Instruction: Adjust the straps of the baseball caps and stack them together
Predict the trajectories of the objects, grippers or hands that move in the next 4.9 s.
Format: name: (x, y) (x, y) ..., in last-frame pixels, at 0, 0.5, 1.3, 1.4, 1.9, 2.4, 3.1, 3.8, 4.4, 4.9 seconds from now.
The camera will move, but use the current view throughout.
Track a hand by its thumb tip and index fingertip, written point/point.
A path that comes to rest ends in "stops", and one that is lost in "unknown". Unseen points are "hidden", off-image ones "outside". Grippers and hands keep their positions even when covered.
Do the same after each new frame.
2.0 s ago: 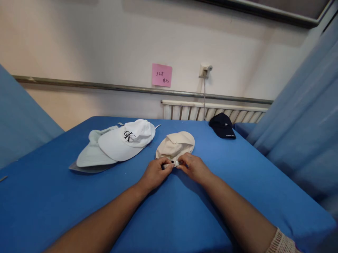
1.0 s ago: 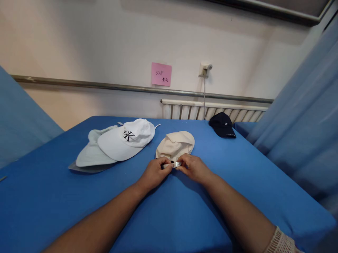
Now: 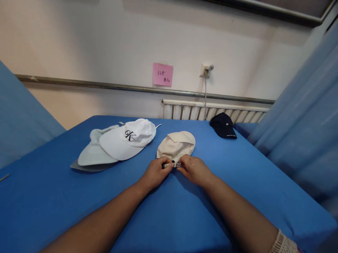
right hand: (179, 168)/(180, 166) (178, 168)/(178, 166) (176, 168)/(176, 166) (177, 168)/(176, 166) (177, 168)/(176, 166) (177, 168)/(175, 163) (179, 163)/(177, 157) (179, 167)/(181, 164) (180, 167)/(179, 163) (177, 171)/(177, 167)

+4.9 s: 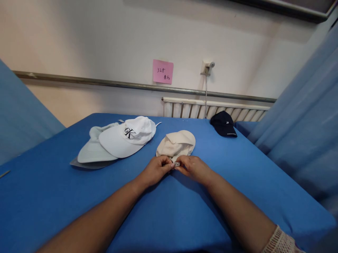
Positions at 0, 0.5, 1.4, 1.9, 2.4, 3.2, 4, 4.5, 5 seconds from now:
left hand: (176, 165)/(172, 170) (171, 163)/(172, 163) (171, 161)/(170, 163) (172, 162)/(172, 164) (178, 169)/(175, 166) (171, 163)/(169, 162) (174, 166)/(174, 161) (168, 158)/(165, 162) (174, 163)/(175, 158)
right hand: (176, 169)/(176, 165) (179, 165)/(177, 161) (179, 164)/(179, 161) (177, 163)/(175, 162) (175, 160)/(178, 160) (174, 162)/(172, 166) (177, 159)/(179, 161) (179, 158)/(180, 157) (176, 160)/(177, 158)

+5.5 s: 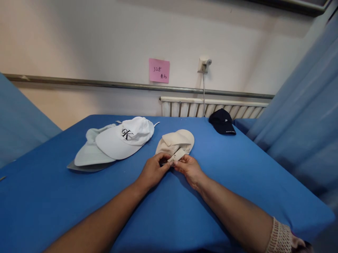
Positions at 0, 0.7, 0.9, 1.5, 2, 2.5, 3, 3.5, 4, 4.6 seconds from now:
left hand: (174, 162)/(174, 159) (173, 166)/(173, 158) (173, 166)/(173, 158) (169, 156)/(169, 159) (168, 158)/(170, 160) (172, 166)/(173, 160) (169, 160)/(172, 161) (169, 165)/(173, 159) (171, 161)/(173, 162) (168, 165)/(169, 164)
right hand: (173, 161)/(175, 159) (173, 160)/(177, 161) (173, 160)/(175, 163) (177, 159)/(173, 154) (175, 159)/(172, 158) (175, 160)/(175, 160) (175, 164)/(173, 161) (174, 164)/(175, 160) (173, 162)/(172, 159) (174, 166)/(173, 167)

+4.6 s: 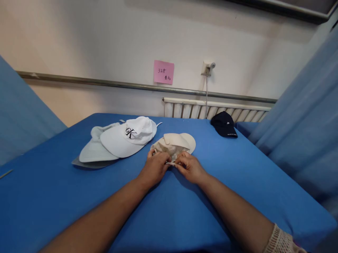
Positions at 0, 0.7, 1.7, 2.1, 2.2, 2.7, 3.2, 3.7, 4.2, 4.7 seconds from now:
left hand: (170, 165)/(170, 164) (168, 168)/(168, 171) (170, 168)/(167, 167) (170, 171)/(169, 170) (170, 171)/(169, 170) (165, 173)/(166, 174) (166, 170)/(167, 170) stops
right hand: (176, 166)/(175, 167) (174, 175)/(174, 178) (173, 172)/(171, 175) (173, 172)/(171, 175) (173, 172)/(171, 175) (172, 173)/(170, 175) (171, 172)/(168, 172) stops

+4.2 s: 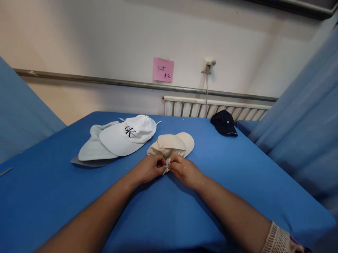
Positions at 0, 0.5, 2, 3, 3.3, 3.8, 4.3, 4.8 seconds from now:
left hand: (165, 169)/(166, 168) (166, 169)/(166, 169) (173, 161)/(175, 163) (172, 158)/(171, 162) (173, 161)/(172, 165) (168, 159)/(170, 158) (170, 165)/(174, 162) (168, 169)/(176, 167)
right hand: (171, 170)/(168, 171) (171, 170)/(166, 171) (173, 164)/(174, 164) (178, 161)/(175, 158) (177, 160)/(174, 158) (179, 163)/(176, 162) (176, 165)/(177, 164) (181, 164)/(178, 162)

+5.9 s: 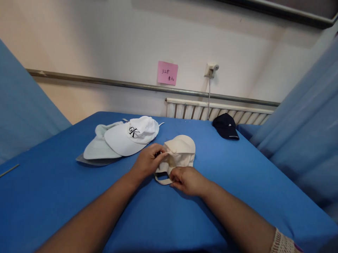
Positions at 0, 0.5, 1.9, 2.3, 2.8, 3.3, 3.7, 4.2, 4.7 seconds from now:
beige baseball cap: (177, 155) (175, 157) (178, 161) (177, 157) (177, 162) (176, 162) (176, 165) stops
left hand: (167, 154)/(166, 156) (169, 155)/(167, 159) (164, 168)/(167, 168) (162, 152)/(161, 152) (169, 160)/(166, 160) (164, 153)/(160, 155) (164, 155)/(160, 158) (166, 157)/(165, 155) (163, 152)/(162, 155)
right hand: (172, 185)/(172, 181) (177, 165)/(182, 163) (186, 161)/(189, 165) (192, 154)/(195, 158) (188, 157)/(192, 162) (189, 155)/(193, 161) (190, 157)/(193, 163) (185, 162)/(189, 167) (190, 157)/(193, 163)

